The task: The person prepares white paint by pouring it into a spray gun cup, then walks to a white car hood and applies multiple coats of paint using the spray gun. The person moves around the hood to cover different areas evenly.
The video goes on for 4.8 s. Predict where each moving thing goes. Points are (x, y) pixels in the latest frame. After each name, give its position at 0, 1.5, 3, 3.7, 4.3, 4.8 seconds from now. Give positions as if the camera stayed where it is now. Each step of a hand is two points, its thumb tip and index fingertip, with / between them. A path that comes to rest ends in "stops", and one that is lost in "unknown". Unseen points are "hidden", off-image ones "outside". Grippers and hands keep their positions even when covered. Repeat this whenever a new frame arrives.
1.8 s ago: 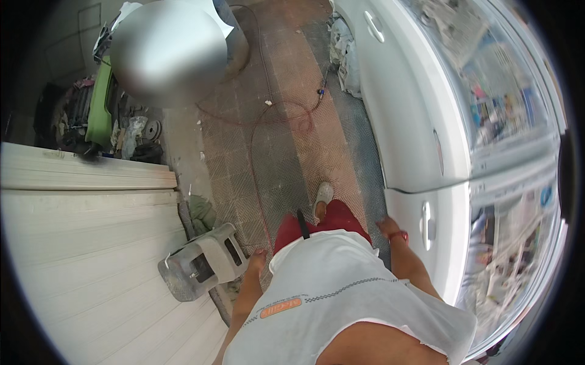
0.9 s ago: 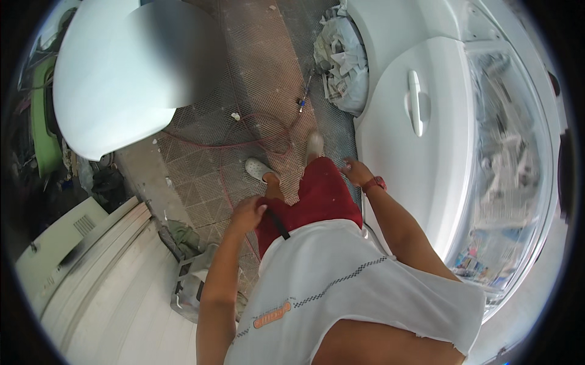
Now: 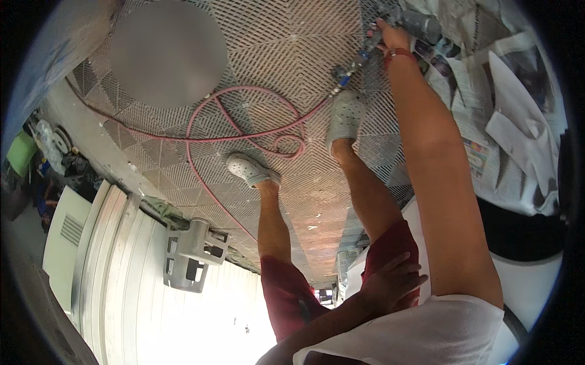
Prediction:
spray gun with paint cup: (395, 22) outside (41, 278) hidden hidden hidden
red air hose: (254, 135) (218, 282) (27, 175) hidden hidden hidden
round paint cup lid: (433, 30) hidden (48, 293) hidden hidden hidden
left hand: (413, 297)/(425, 274) (244, 295)/(244, 286) (47, 209)/(51, 204) (11, 168)/(15, 164) unknown
right hand: (374, 18)/(384, 29) (178, 358)/(179, 353) (54, 281)/(47, 272) unknown

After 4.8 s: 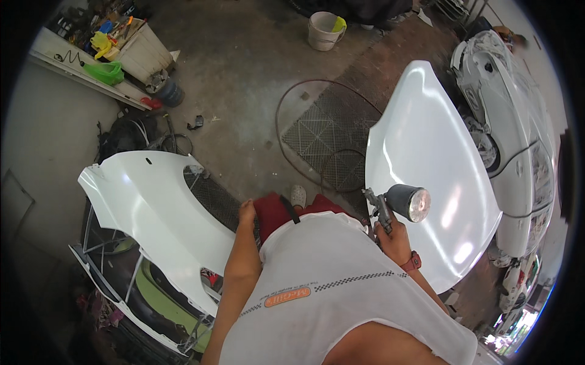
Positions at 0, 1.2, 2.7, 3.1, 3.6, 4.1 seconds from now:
spray gun with paint cup: (385, 205) outside outside outside outside outside
red air hose: (283, 151) hidden hidden hidden hidden outside
round paint cup lid: (419, 204) outside outside outside outside outside
left hand: (250, 199)/(250, 201) (195, 65)/(197, 70) (156, 6)/(157, 9) (138, 4)/(138, 7) outside outside
right hand: (378, 226)/(384, 205) outside outside outside outside outside

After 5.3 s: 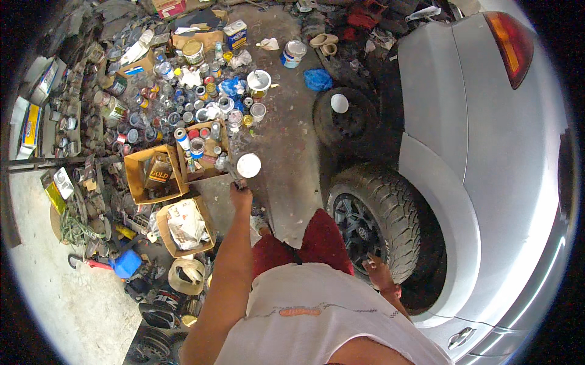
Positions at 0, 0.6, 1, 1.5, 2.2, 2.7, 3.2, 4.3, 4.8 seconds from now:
spray gun with paint cup: (239, 176) (227, 180) (227, 166) (238, 152) (239, 100) (261, 73) (260, 97) (262, 100) (269, 103)
red air hose: hidden hidden hidden hidden (295, 163) (302, 105) (293, 103) (314, 118) (310, 123)
round paint cup lid: (249, 165) (227, 172) (228, 155) (236, 141) (241, 87) (264, 62) (254, 83) (235, 55) (209, 58)
left hand: (243, 182)/(239, 182) (233, 179)/(226, 177) (234, 165)/(226, 164) (243, 147)/(234, 150) (242, 98)/(237, 110) (264, 72)/(260, 80) (264, 95)/(262, 103) (266, 96)/(265, 106) (274, 101)/(272, 109)
right hand: (362, 262)/(369, 254) (341, 161)/(339, 149) (336, 142)/(333, 134) (334, 95)/(333, 90) (296, 19)/(289, 18) (247, 26)/(234, 31) (259, 72)/(246, 80) (240, 57)/(228, 62) (212, 61)/(202, 60)

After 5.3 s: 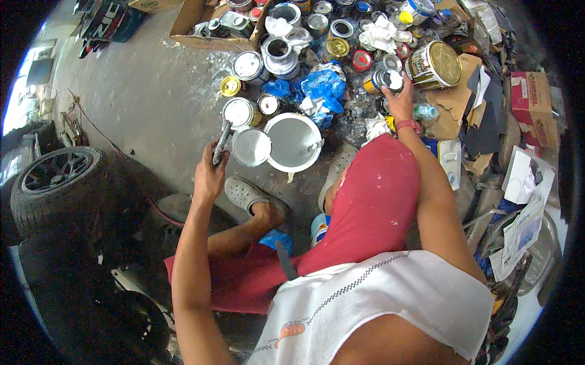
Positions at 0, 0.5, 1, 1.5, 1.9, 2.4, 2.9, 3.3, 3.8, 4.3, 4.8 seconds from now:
spray gun with paint cup: (230, 145) (230, 139) (230, 130) (230, 134) (234, 138) (235, 137) (233, 135) (170, 114) (186, 116) (210, 128) (217, 124)
red air hose: (135, 182) (134, 204) (131, 226) (128, 236) (126, 247) (127, 243) (126, 219) (136, 190) (135, 175) (142, 169) (145, 167)
paint stirring stick: (313, 146) (313, 146) (311, 143) (302, 135) (298, 124) (295, 137) (286, 143) (296, 139) (295, 142) (291, 140) (282, 145)
left hand: (226, 153)/(217, 141) (231, 149)/(213, 138) (233, 138)/(211, 127) (239, 144)/(211, 128) (250, 153)/(216, 132) (249, 150)/(219, 130) (230, 141)/(226, 145) (174, 113)/(187, 127) (192, 124)/(197, 133) (211, 135)/(217, 145) (216, 133)/(218, 141)
right hand: (381, 87)/(404, 72) (359, 88)/(360, 53) (314, 140)/(319, 125) (305, 130)/(307, 129) (305, 125)/(304, 122) (300, 137)/(299, 134) (301, 144)/(298, 142) (299, 131)/(303, 131) (298, 127)/(302, 129) (300, 136)/(302, 136) (292, 145)/(289, 141)

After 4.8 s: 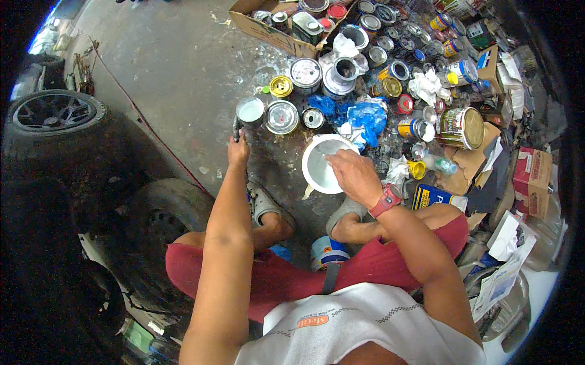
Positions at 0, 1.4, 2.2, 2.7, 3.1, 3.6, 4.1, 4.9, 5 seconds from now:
spray gun with paint cup: (245, 120) (240, 120) (243, 168) stops
paint stirring stick: (326, 164) (337, 161) (354, 163) (349, 172) stops
blue plastic sheet: (367, 120) (367, 120) (367, 120) (363, 115) (381, 104) (387, 107) (351, 102) (288, 114) (287, 113)
left hand: (241, 128)/(237, 136) (237, 133)/(232, 137) (222, 119)/(207, 104) (268, 133)/(255, 102) (271, 132)/(259, 101) (271, 136)/(259, 105) (291, 127)/(282, 111) (253, 102)/(252, 97) (251, 100)/(250, 95)
right hand: (334, 167)/(332, 162) (335, 173)/(333, 171) (340, 155)/(343, 156) (356, 141)/(360, 131) (389, 112)/(393, 110) (401, 110)/(400, 104) (384, 119)/(381, 113) (341, 146)/(334, 136) (340, 146)/(332, 135)

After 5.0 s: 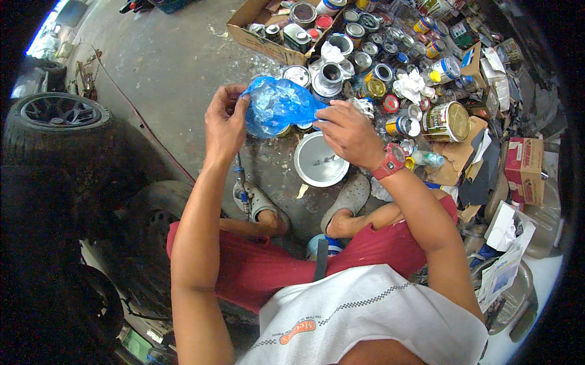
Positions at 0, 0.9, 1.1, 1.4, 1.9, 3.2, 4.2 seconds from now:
spray gun with paint cup: (238, 161) (238, 161) (238, 161) (238, 161) (238, 161) (238, 161) (240, 129)
blue plastic sheet: (279, 107) (262, 122) (260, 114) (262, 111) (267, 111) (244, 140) (249, 113)
left hand: (247, 96)/(246, 92) (228, 101)/(228, 96) (217, 97)/(219, 94) (215, 104)/(217, 102) (222, 110)/(224, 110) (225, 121)/(226, 124) (254, 126)/(235, 107)
right hand: (326, 134)/(319, 124) (285, 126)/(279, 108) (292, 115)/(291, 109) (297, 97)/(293, 91) (297, 90)/(294, 83) (269, 137)/(259, 127) (261, 120)/(260, 106)

